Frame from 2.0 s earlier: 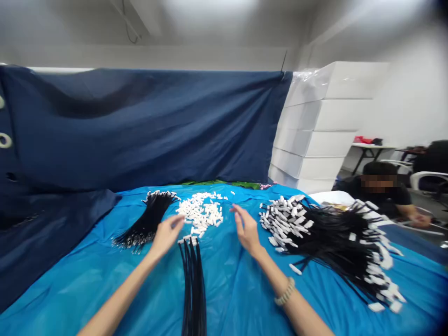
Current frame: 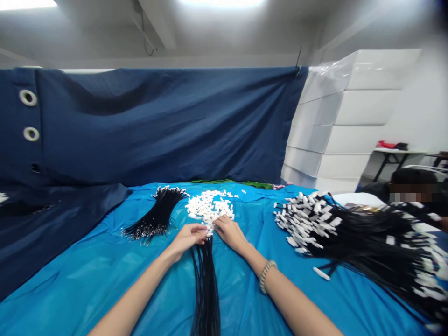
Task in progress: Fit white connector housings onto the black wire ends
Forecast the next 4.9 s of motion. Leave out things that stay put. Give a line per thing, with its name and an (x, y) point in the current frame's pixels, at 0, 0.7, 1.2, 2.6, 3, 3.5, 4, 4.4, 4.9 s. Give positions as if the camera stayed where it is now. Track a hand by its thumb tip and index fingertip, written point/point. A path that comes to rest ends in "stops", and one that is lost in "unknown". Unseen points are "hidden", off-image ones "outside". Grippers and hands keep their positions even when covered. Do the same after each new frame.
small bunch of black wires: (199, 278) (200, 274) (193, 275) (220, 233) (234, 239) (215, 289) (216, 300) (215, 300) (214, 296)
white connector housing: hidden hidden hidden hidden hidden hidden hidden (215, 226) (206, 245)
left hand: (209, 232)/(209, 229) (209, 239)/(208, 226) (202, 233)/(202, 213) (217, 249)/(231, 259) (214, 250)/(224, 253) (204, 230)/(210, 239) (205, 248)/(211, 250) (203, 244)/(208, 252) (202, 242)/(205, 254)
right hand: (216, 227)/(213, 228) (218, 228)/(214, 230) (202, 236)/(199, 252) (236, 203)/(235, 208) (235, 207)/(237, 212) (212, 286)/(220, 285) (221, 234)/(220, 240) (216, 232)/(212, 225) (208, 239)/(207, 241)

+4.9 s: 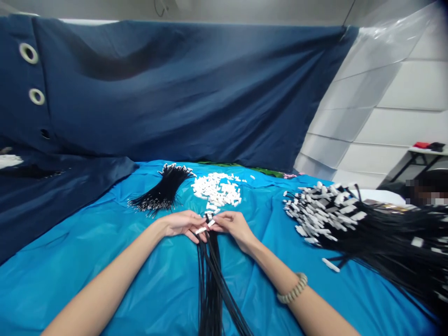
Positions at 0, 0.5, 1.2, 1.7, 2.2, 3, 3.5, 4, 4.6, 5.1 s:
left hand: (207, 220)/(209, 232) (204, 231)/(209, 229) (208, 229)/(209, 230) (205, 223)/(206, 224) (207, 224)/(207, 224) (207, 222)/(210, 223) stops
right hand: (213, 217)/(212, 220) (212, 219)/(213, 222) (211, 220)/(212, 221) (212, 232)/(208, 230) (211, 234)/(209, 234) (215, 224)/(209, 224) (214, 219)/(210, 218) (216, 215)/(212, 214) (216, 215)/(213, 214) (215, 218)/(213, 217)

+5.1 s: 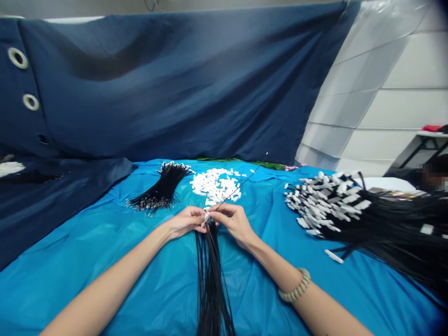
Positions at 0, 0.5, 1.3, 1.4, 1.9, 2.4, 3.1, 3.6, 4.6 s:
white connector housing: (206, 217) (206, 218) (204, 209) (203, 208) (204, 208) (204, 209) (206, 209) (207, 212) (201, 204)
left hand: (208, 219)/(208, 221) (207, 220)/(207, 222) (206, 214)/(205, 214) (206, 212)/(205, 213) (206, 210)/(207, 213) (206, 209)/(207, 214) (207, 209)/(208, 214) (210, 214)/(209, 219) (203, 207)/(203, 211)
right hand: (211, 214)/(208, 214) (210, 215)/(207, 216) (268, 176)/(260, 176) (246, 185)/(240, 187) (216, 214)/(211, 217) (215, 216)/(210, 216) (215, 215)/(211, 215) (214, 214)/(210, 219) (210, 229)/(201, 225)

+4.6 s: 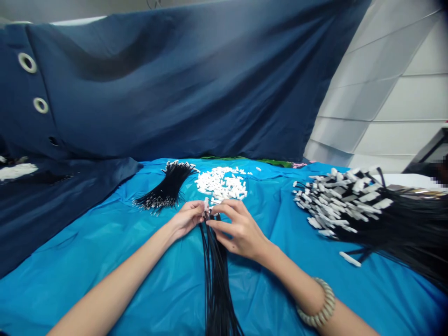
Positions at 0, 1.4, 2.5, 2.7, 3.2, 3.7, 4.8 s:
white connector housing: (206, 203) (209, 202) (210, 203) (210, 203) (211, 203) (215, 210) (208, 205)
left hand: (208, 206)/(208, 210) (211, 204)/(211, 208) (212, 204)/(212, 208) (212, 204)/(212, 208) (213, 207)/(214, 211) (217, 214)/(218, 219) (212, 208)/(210, 211)
right hand: (216, 228)/(207, 225) (229, 208)/(228, 215) (226, 208)/(227, 218) (226, 209)/(227, 219) (226, 209)/(228, 220) (222, 212)/(225, 221) (228, 221)/(217, 203)

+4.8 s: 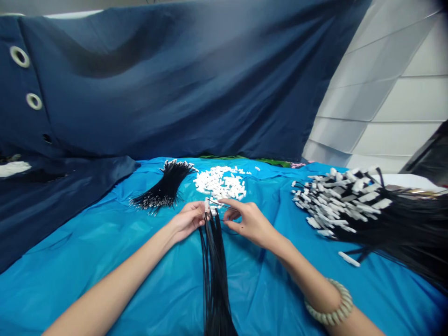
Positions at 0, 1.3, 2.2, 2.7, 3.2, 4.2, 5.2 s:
right hand: (228, 222)/(216, 203) (222, 217)/(216, 196) (219, 229)/(211, 234) (217, 228)/(213, 223) (223, 218)/(218, 217) (233, 206)/(227, 206) (230, 208)/(226, 211)

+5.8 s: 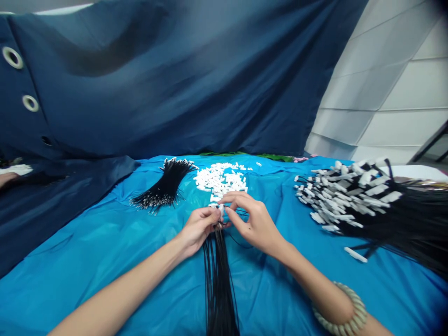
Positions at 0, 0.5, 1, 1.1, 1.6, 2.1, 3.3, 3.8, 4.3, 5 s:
white connector housing: (221, 210) (213, 202) (212, 201) (212, 200) (213, 201) (213, 201) (210, 199) (210, 198) (210, 198) (213, 201)
left hand: (223, 212)/(224, 216) (213, 202)/(217, 204) (213, 201)/(216, 206) (213, 201)/(215, 206) (213, 202)/(216, 206) (213, 202)/(215, 207) (212, 201)/(213, 205) (211, 201)/(213, 204) (212, 201)/(214, 204) (215, 205)/(217, 208)
right hand: (231, 209)/(229, 218) (226, 214)/(216, 206) (218, 231)/(212, 229) (219, 231)/(213, 228) (220, 227)/(214, 226) (272, 174)/(266, 170) (236, 203)/(233, 208) (235, 202)/(231, 209) (235, 202)/(232, 209) (231, 205)/(233, 215)

